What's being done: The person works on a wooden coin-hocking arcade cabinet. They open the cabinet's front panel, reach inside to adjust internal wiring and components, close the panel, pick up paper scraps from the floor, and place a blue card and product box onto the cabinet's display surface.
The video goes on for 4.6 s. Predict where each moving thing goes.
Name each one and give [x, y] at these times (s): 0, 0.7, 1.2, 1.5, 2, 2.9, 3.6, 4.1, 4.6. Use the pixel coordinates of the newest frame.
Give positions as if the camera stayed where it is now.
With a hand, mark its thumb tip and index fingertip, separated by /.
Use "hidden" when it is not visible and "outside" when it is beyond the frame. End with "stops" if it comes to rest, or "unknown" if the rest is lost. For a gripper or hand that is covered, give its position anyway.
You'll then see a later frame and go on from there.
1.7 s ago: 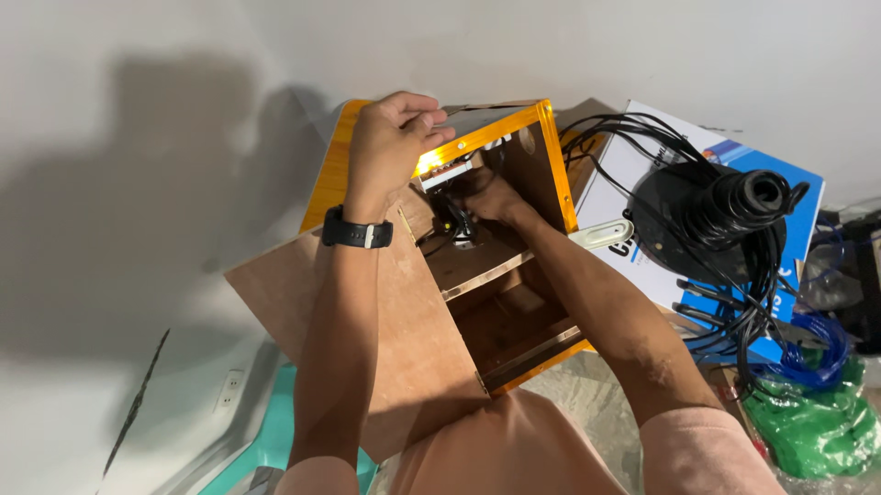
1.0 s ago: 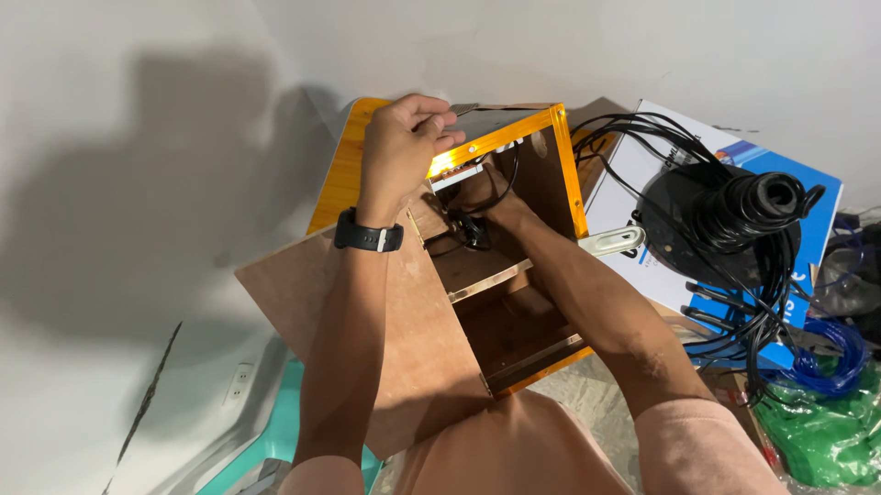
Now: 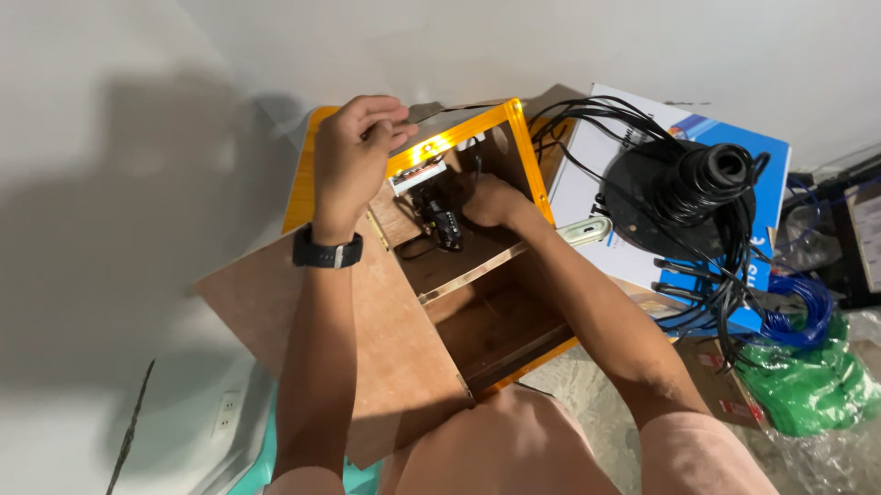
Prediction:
wooden cabinet with black top and gold trim: [468, 254] [467, 258] [463, 258] [461, 256] [497, 279] outside outside outside outside
left hand: [384, 120]/[397, 105] [394, 126]/[413, 118] [463, 290]/[456, 283] [453, 279]/[451, 283] [453, 282]/[454, 285] outside outside outside outside
right hand: [462, 204]/[451, 190] [476, 263]/[472, 249] [488, 269]/[475, 255] [490, 263]/[487, 257] [525, 277]/[529, 274] outside outside outside outside

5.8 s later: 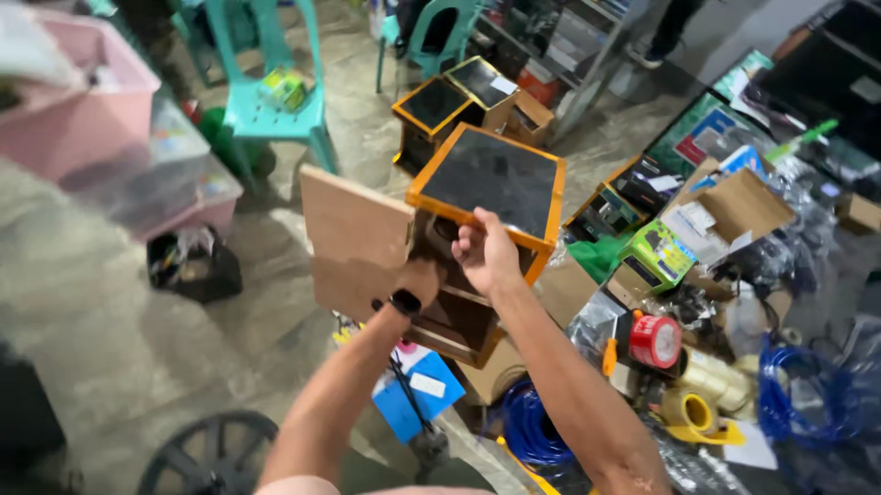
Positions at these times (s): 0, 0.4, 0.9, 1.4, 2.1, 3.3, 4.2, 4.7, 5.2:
wooden cabinet with black top and gold trim: [475, 227] [484, 211] [464, 211] [458, 214] [458, 214] [458, 214] [458, 214] [462, 215] [473, 222]
left hand: [449, 267]/[442, 269] [456, 261]/[454, 260] [417, 288]/[430, 285] [380, 291]/[397, 292] [370, 281]/[393, 280] [372, 313]/[384, 305] [362, 230]/[369, 199] [364, 266]/[403, 231] [424, 278]/[435, 242]
right hand: [481, 210]/[477, 221] [501, 197]/[495, 209] [453, 238]/[446, 247] [433, 262]/[425, 263] [364, 288]/[376, 273] [364, 309]/[366, 316] [431, 318]/[434, 320] [444, 354]/[454, 343] [399, 320]/[401, 315]

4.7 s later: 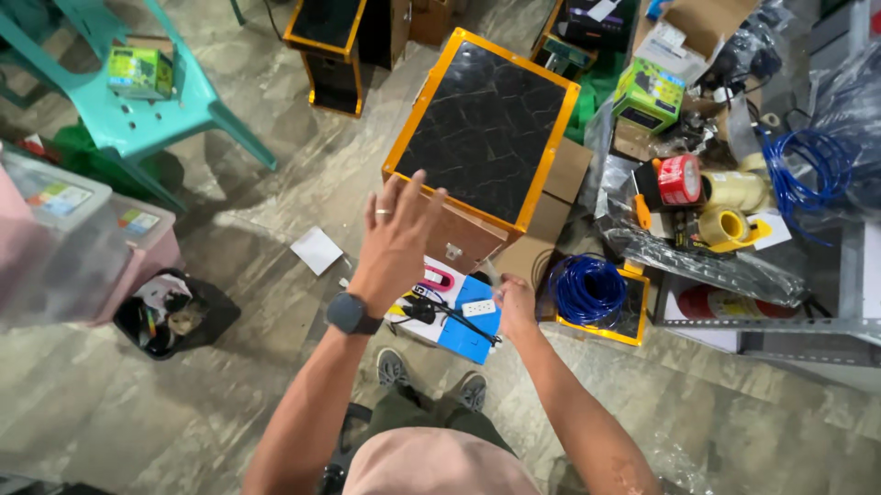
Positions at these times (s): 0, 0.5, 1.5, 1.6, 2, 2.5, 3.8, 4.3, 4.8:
wooden cabinet with black top and gold trim: [482, 144] [482, 145] [490, 144] [489, 145] [499, 150] [520, 174] [496, 208] [436, 208] [301, 121]
left hand: [411, 245]/[439, 192] [463, 225]/[464, 185] [477, 220]/[468, 186] [478, 211]/[468, 180] [485, 206]/[478, 174] [450, 188]/[458, 163] [516, 103]/[497, 97] [432, 73]/[417, 68] [250, 2]/[257, 8]
right hand: [498, 281]/[499, 266] [451, 274]/[447, 267] [457, 248]/[449, 251] [458, 249]/[450, 253] [460, 246]/[456, 244] [481, 257]/[473, 249] [497, 279]/[493, 251] [433, 268]/[430, 248] [329, 153]/[323, 142]

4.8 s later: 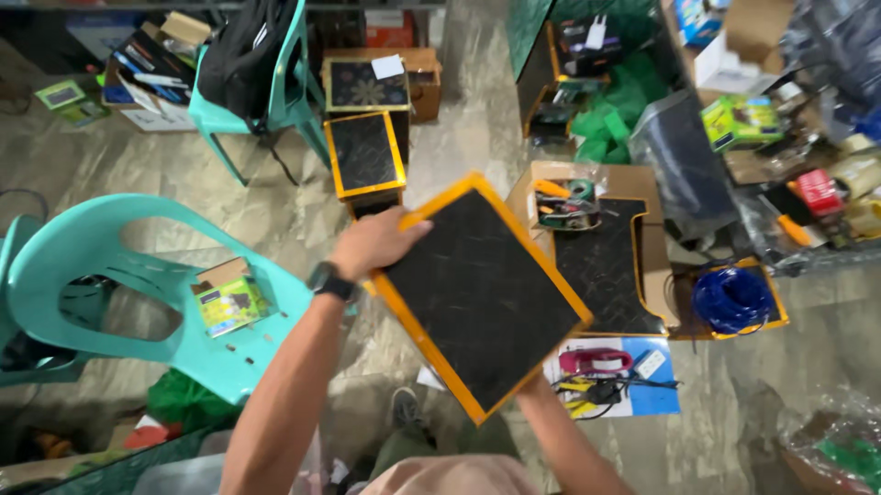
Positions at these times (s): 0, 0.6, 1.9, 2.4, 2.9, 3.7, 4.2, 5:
wooden cabinet with black top and gold trim: [478, 296] [399, 281] [439, 182] [428, 172] [419, 164] [415, 166] [415, 169] [414, 155]
left hand: [428, 224]/[408, 217] [318, 263]/[338, 262] [404, 209]/[418, 195] [406, 204]/[415, 190] [394, 198]/[404, 184] [362, 196]/[360, 199] [395, 201]/[389, 208] [394, 177]/[401, 180]
right hand: [511, 311]/[491, 300] [440, 221]/[428, 223] [422, 137]/[428, 143] [403, 148]/[405, 128] [416, 169]/[409, 143] [432, 175]/[434, 169] [433, 187]/[434, 200] [422, 181]/[420, 181]

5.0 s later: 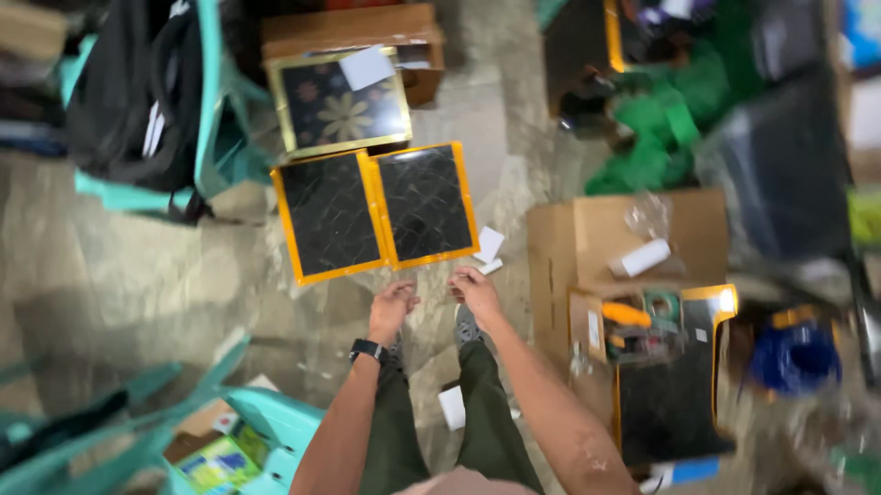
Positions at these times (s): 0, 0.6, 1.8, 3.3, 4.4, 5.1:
wooden cabinet with black top and gold trim: [424, 203] [424, 203] [424, 203] [424, 203] [447, 210] [526, 175]
left hand: [413, 279]/[421, 273] [428, 305]/[436, 295] [599, 227]/[590, 196] [562, 233]/[560, 220] [447, 256]/[463, 226] [498, 192]/[467, 157]
right hand: [449, 270]/[446, 264] [494, 316]/[491, 307] [597, 236]/[604, 197] [572, 239]/[569, 224] [455, 186]/[463, 151] [564, 180]/[590, 173]

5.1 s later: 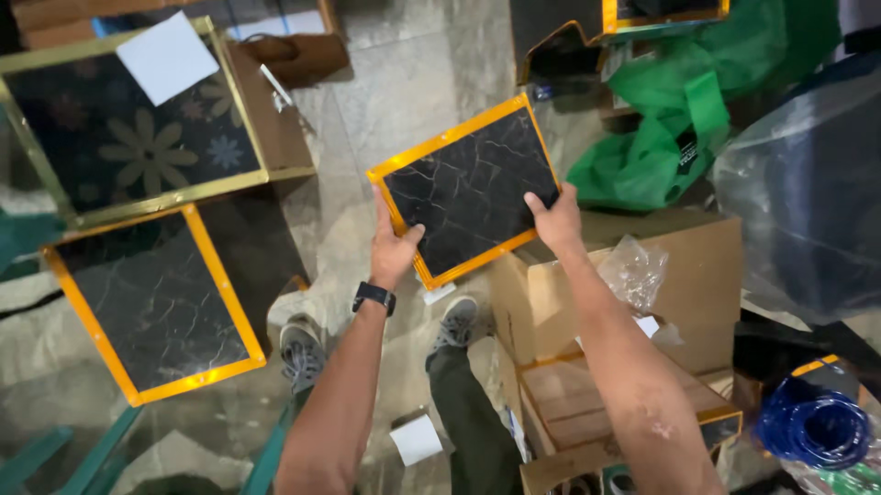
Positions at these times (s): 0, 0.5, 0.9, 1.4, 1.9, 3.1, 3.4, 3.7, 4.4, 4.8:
wooden cabinet with black top and gold trim: [468, 190] [576, 187] [590, 187] stops
wooden cabinet with black top and gold trim: [158, 302] [158, 302] [158, 302] [149, 304] [214, 306] outside outside outside [817, 213] [789, 220]
left hand: [422, 228]/[371, 178] [528, 201]/[498, 154] [451, 230]/[440, 203] [142, 299]/[58, 302] [200, 317]/[178, 307] outside [860, 222]/[856, 186] [855, 180]/[879, 139] [852, 163]/outside [792, 169]/[825, 41]
right hand: [525, 193]/[564, 177] [583, 216]/[602, 180] [495, 236]/[494, 220] [221, 304]/[253, 251] [276, 308]/[296, 288] [816, 376]/[829, 361] [771, 357]/[820, 338] [760, 338]/[828, 335] outside [878, 293]/outside

